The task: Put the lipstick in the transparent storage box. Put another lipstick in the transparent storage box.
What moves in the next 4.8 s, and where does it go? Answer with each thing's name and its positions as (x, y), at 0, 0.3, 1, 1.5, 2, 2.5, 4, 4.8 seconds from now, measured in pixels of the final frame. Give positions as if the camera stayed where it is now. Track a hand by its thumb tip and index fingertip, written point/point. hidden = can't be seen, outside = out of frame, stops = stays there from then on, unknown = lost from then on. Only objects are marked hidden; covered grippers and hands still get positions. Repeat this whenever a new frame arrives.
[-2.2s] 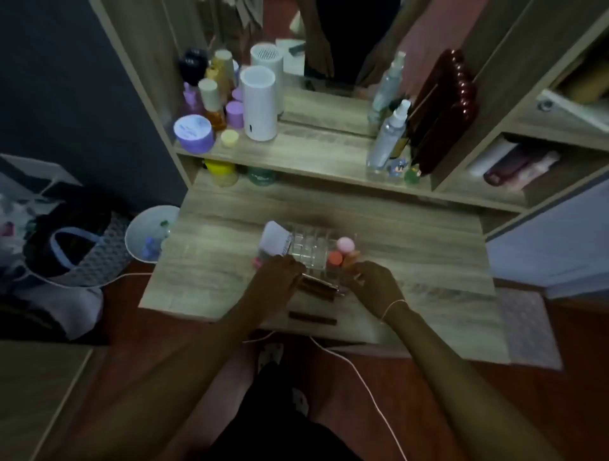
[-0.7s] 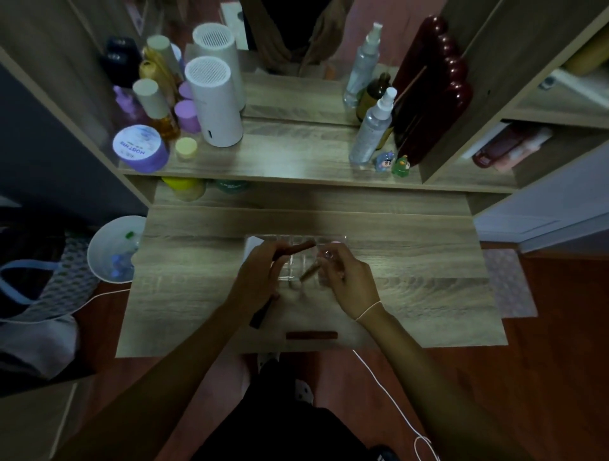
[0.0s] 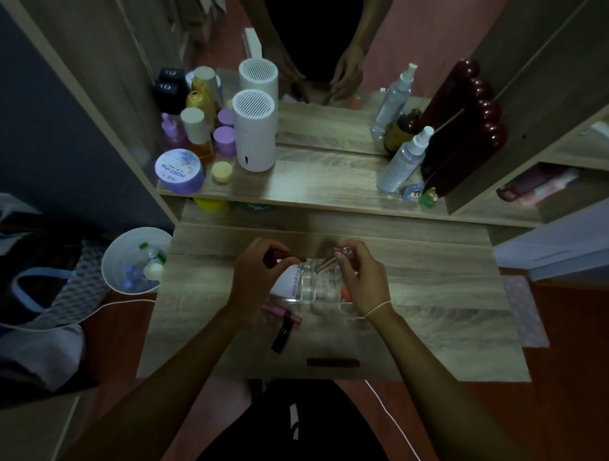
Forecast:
brown lipstick tube: (285, 256) (288, 254) (301, 256) (305, 255) (307, 261) stops
pink lipstick tube: (282, 313) (282, 313) (282, 313) (282, 313) (282, 313) (282, 313) (287, 308) (304, 278)
slim dark red lipstick: (333, 362) (333, 362) (333, 362) (333, 362) (333, 362) (333, 362) (317, 316) (352, 284)
left hand: (294, 263)/(285, 253) (299, 257)/(293, 247) (308, 262)/(308, 251) (313, 259)/(314, 248) (314, 265)/(314, 252) (313, 272)/(304, 255) (271, 322)/(274, 305) (311, 278)/(313, 270)
right hand: (339, 254)/(340, 247) (341, 249)/(341, 243) (328, 258)/(326, 248) (327, 262)/(326, 246) (328, 266)/(326, 251) (331, 269)/(344, 241) (318, 325)/(319, 317) (345, 293)/(349, 281)

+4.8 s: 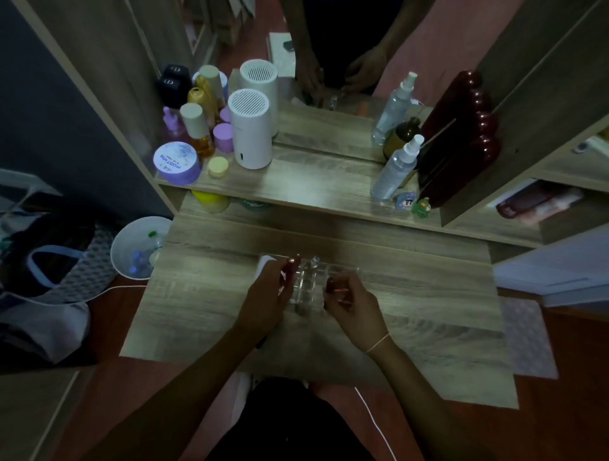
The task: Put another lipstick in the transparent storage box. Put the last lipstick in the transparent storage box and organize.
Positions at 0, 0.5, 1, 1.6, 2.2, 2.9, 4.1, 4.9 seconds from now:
slim dark red lipstick: (332, 286) (338, 265) (331, 264) (330, 265) stops
black lipstick with silver end: (262, 340) (262, 340) (262, 340) (262, 340) (262, 340) (270, 336) (324, 282) (325, 280)
left hand: (294, 277)/(295, 269) (298, 276)/(298, 273) (292, 280)/(291, 275) (295, 279)/(289, 272) (249, 281)/(244, 265) (250, 320)/(247, 294) stops
right hand: (324, 295)/(328, 283) (336, 269)/(339, 258) (329, 271)/(327, 262) (326, 275)/(326, 261) (305, 296)/(307, 287) (266, 337)/(266, 328) (310, 287)/(312, 275) (311, 288)/(310, 276)

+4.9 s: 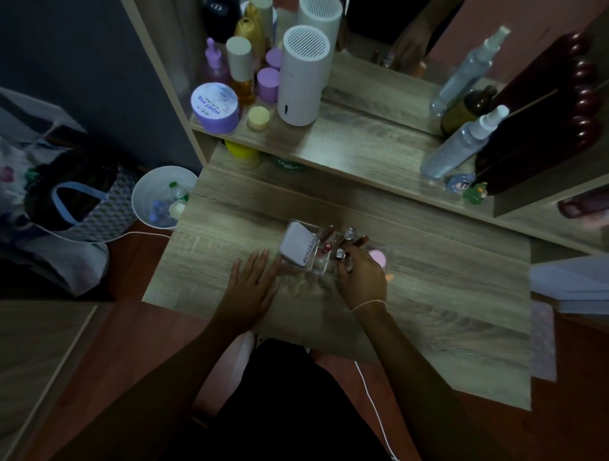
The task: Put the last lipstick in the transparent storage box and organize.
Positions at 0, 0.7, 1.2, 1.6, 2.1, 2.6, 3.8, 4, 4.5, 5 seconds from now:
clear compartment storage box: (331, 255) (331, 255) (331, 255) (331, 255) (331, 255) (334, 255) (396, 265) (414, 266) (443, 263) (451, 258)
left hand: (274, 285)/(274, 258) (272, 287)/(272, 261) (297, 299)/(299, 266) (298, 306)/(299, 272) (291, 282)/(266, 247) (292, 284)/(275, 255) (351, 296)/(336, 262) (371, 296)/(357, 263) (396, 293)/(389, 260) (402, 284)/(396, 255)
right hand: (339, 263)/(340, 250) (344, 270)/(346, 256) (332, 312)/(347, 283) (328, 311)/(344, 281) (358, 311)/(381, 300) (354, 306)/(383, 286) (417, 308)/(442, 291) (434, 309)/(459, 293) (463, 306)/(487, 289) (471, 300)/(493, 285)

